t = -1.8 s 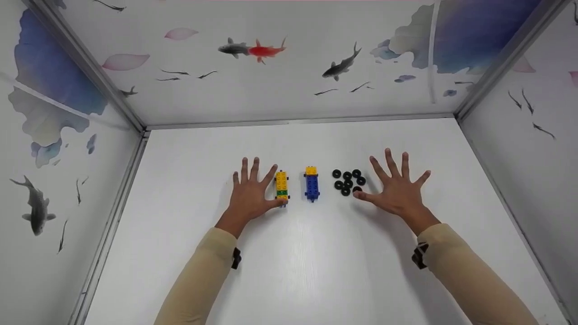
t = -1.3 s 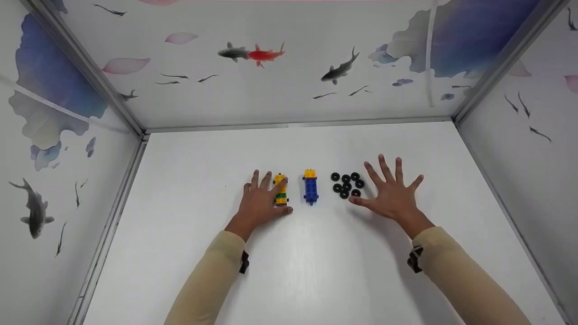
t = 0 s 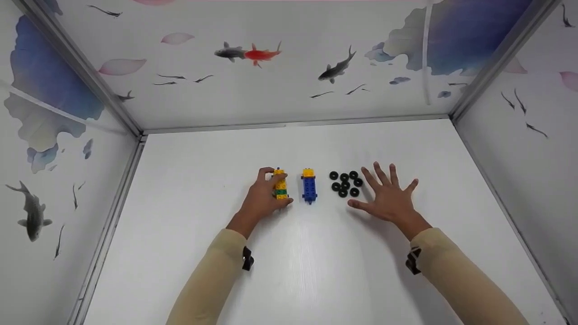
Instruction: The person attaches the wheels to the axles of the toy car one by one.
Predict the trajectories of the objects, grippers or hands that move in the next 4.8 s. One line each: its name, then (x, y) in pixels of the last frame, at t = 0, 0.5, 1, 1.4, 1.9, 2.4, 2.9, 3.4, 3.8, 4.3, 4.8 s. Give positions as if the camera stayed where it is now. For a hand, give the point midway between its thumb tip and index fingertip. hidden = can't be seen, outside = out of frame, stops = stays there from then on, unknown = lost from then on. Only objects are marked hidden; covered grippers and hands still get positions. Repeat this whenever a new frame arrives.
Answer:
yellow toy car with green stripe: (281, 185) (282, 184) (282, 185) (283, 186) (284, 187) (285, 188) (284, 190) (287, 190) (290, 191) (295, 192) (298, 192)
black toy wheel: (354, 192) (354, 192) (354, 192) (355, 193) (354, 193) (355, 194) (352, 193) (337, 186) (323, 183) (310, 180) (307, 181)
left hand: (294, 188) (294, 187) (290, 182) (286, 178) (286, 179) (287, 181) (286, 183) (289, 184) (291, 184) (296, 185) (299, 185)
right hand: (360, 186) (360, 187) (358, 190) (356, 197) (356, 198) (357, 198) (356, 197) (340, 185) (325, 185) (312, 183) (311, 182)

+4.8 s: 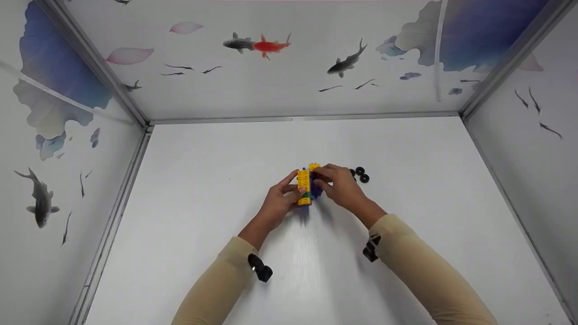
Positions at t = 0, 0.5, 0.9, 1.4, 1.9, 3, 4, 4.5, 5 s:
yellow toy car with green stripe: (304, 187) (306, 187) (305, 188) (304, 189) (297, 188) (294, 186) stops
black toy wheel: (313, 175) (315, 175) (313, 176) (312, 176) (305, 176) (301, 173) (300, 171) stops
black toy wheel: hidden hidden hidden hidden hidden (368, 185) (343, 181) (329, 183) (313, 185)
left hand: (305, 180) (306, 179) (306, 181) (306, 180) (298, 178) stops
right hand: (317, 177) (319, 176) (316, 177) (315, 179) (340, 178) (370, 188) (345, 184) (330, 186) (315, 188)

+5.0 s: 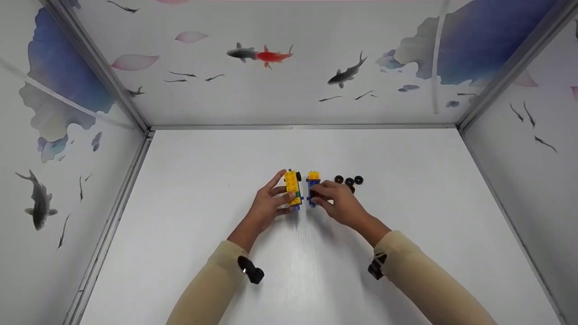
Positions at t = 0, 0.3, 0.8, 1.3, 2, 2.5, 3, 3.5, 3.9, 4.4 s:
yellow toy car with green stripe: (293, 190) (294, 190) (295, 188) (296, 188) (297, 189) (296, 188) (300, 187) (308, 189) stops
left hand: (294, 182) (296, 182) (295, 182) (296, 181) (299, 183) (297, 182) (302, 185) (310, 186) (310, 186) (301, 178)
right hand: (314, 196) (312, 197) (309, 198) (309, 199) (308, 201) (307, 199) (317, 179) (311, 170) (308, 171) (317, 170)

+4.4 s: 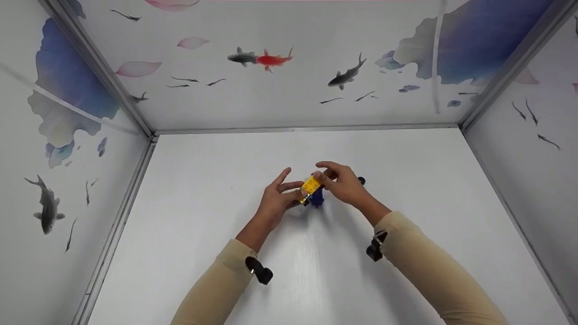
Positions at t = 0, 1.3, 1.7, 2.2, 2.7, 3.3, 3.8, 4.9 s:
yellow toy car with green stripe: (311, 188) (307, 196) (305, 196) (306, 194) (306, 194) (307, 194) (307, 194) (298, 192)
left hand: (302, 180) (308, 174) (311, 180) (311, 180) (310, 180) (312, 183) (314, 188) (302, 188)
right hand: (318, 172) (311, 214) (310, 215) (311, 211) (312, 212) (312, 212) (313, 211) (352, 186)

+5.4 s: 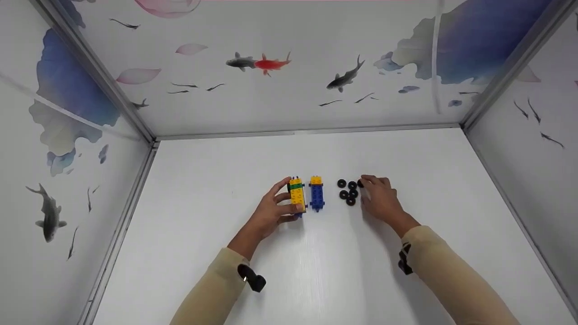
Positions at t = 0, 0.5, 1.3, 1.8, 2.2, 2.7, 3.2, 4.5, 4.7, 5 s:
black toy wheel: (360, 183) (364, 186) (365, 188) (365, 188) (365, 188) (364, 188) (364, 187) (324, 181) (317, 182) (311, 182)
right hand: (365, 188) (369, 191) (370, 191) (368, 189) (369, 190) (369, 192) (368, 192) (326, 187) (319, 187) (313, 186)

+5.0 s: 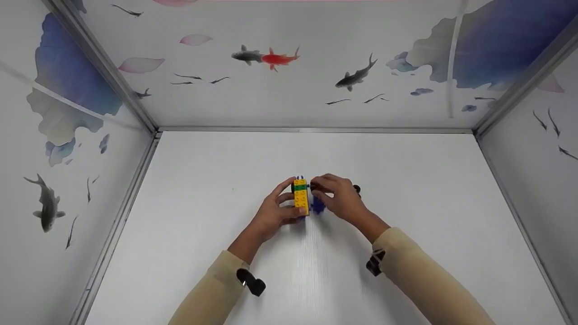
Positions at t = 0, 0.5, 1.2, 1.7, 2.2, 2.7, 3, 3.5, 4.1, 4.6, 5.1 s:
right hand: (315, 189) (317, 189) (318, 187) (313, 190) (314, 190) (315, 189) (325, 188) (359, 198) (362, 202) (366, 204) (364, 199)

